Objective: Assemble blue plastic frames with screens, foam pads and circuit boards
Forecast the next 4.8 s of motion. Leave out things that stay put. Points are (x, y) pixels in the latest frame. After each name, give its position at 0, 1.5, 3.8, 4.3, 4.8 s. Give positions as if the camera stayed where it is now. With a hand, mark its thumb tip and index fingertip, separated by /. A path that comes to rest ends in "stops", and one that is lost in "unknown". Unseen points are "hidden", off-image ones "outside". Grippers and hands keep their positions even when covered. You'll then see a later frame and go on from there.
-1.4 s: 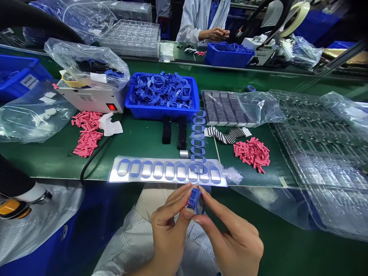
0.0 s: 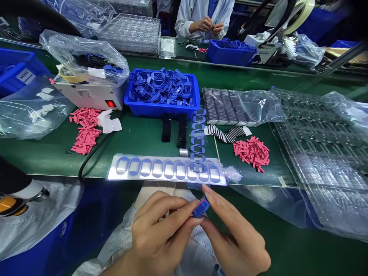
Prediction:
blue plastic frame with fitted screen: (200, 208) (199, 210) hidden hidden (230, 209)
left hand: (193, 217)/(207, 204) (195, 212)/(197, 210) unknown
right hand: (199, 214)/(207, 196) (204, 212)/(206, 209) unknown

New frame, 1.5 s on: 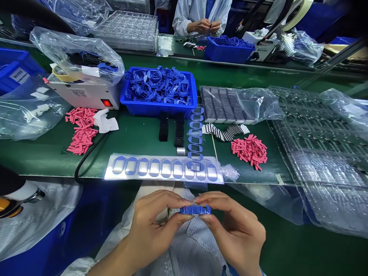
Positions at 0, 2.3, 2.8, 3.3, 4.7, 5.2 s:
blue plastic frame with fitted screen: (195, 210) hidden hidden (226, 208) (189, 201) (192, 203)
green circuit board: hidden hidden hidden (316, 166) (203, 203) (202, 206)

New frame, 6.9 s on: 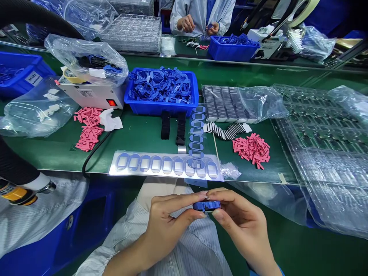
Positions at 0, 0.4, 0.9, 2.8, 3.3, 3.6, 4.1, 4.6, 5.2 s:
dark LCD screen: hidden hidden hidden hidden (176, 141) (171, 133) (170, 203) (190, 206) (197, 208)
left hand: (205, 209)/(211, 196) (205, 215)/(215, 204) (208, 224)/(211, 197) (164, 187)/(169, 177) (167, 194)/(170, 179) (162, 196)/(165, 181) (160, 209)/(182, 202) (188, 223)/(193, 200) (199, 226)/(200, 201)
right hand: (213, 208)/(208, 202) (212, 210)/(209, 205) (215, 205)/(212, 198) (217, 90)/(216, 91) (166, 141)/(171, 142) (162, 135)/(170, 137) (168, 198)/(171, 203) (203, 199)/(198, 204) (210, 198)/(206, 204)

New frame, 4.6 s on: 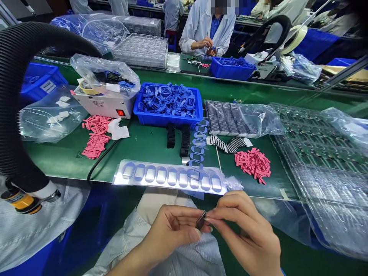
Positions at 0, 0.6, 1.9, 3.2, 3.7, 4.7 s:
dark LCD screen: (201, 220) (208, 223) (204, 203) (222, 227) (223, 228) (222, 217)
left hand: (201, 238)/(204, 214) (212, 243)/(210, 216) (207, 205)/(206, 197) (228, 241)/(229, 219) (235, 246)/(230, 219) (222, 225)/(206, 179)
right hand: (213, 213)/(209, 219) (220, 213)/(218, 219) (225, 208)/(227, 187) (231, 216)/(231, 220) (230, 216)/(229, 223) (232, 224)/(224, 192)

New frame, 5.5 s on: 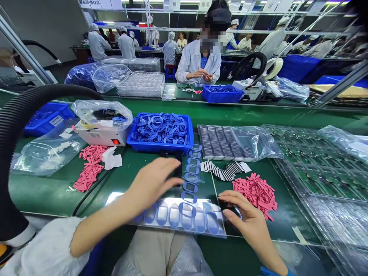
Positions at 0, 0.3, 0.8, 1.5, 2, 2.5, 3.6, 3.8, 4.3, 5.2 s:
dark LCD screen: (230, 207) (227, 214) (220, 231) (204, 267) outside outside (183, 243) (182, 247) (208, 266) outside
blue plastic frame: hidden hidden (182, 128) outside outside outside (183, 243) (182, 247) (208, 266) outside
white rectangular pad: hidden hidden hidden hidden hidden hidden (244, 165) (250, 167) (254, 167) (225, 275)
left hand: (182, 181)/(182, 164) (179, 130)/(175, 130) (179, 128)/(177, 130) outside/(193, 236) outside/(197, 265) outside/(201, 251) (180, 239)/(185, 224) (179, 248)/(185, 230) (202, 264)/(215, 251) outside
right hand: (222, 210)/(220, 203) (227, 202)/(225, 196) (230, 201)/(227, 195) outside/(209, 255) outside/(203, 266) outside/(204, 250) (246, 163)/(249, 164) (248, 162)/(254, 166) (256, 166)/(262, 170) outside/(233, 248)

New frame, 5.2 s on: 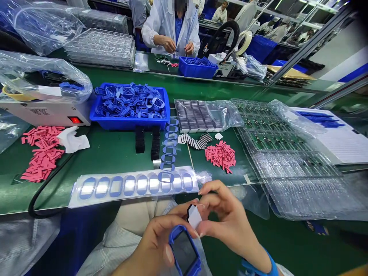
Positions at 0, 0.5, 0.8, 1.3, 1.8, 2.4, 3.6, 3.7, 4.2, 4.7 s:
dark LCD screen: (184, 251) (186, 251) (179, 239) (124, 238) outside outside (26, 256) (31, 260) (126, 240) (139, 248)
blue plastic frame: (185, 252) (186, 251) (179, 240) (124, 239) outside outside (26, 256) (31, 261) (126, 241) (139, 250)
white rectangular pad: (194, 217) (195, 224) (189, 211) (141, 216) (52, 270) (5, 261) (41, 260) (55, 258) (171, 216) (182, 223)
left hand: (170, 253)/(195, 239) (175, 251)/(196, 242) (169, 231)/(188, 228) (111, 228)/(135, 223) outside outside (17, 256)/(29, 246) (30, 254)/(39, 247) (112, 234)/(136, 223) (125, 240)/(148, 224)
right hand: (193, 231)/(202, 196) (193, 247)/(184, 215) (194, 221)/(191, 225) (205, 190)/(201, 185) (53, 261)/outside (4, 261)/outside (33, 267)/(37, 265) (45, 272)/(55, 257) (177, 212)/(161, 212) (188, 218)/(170, 222)

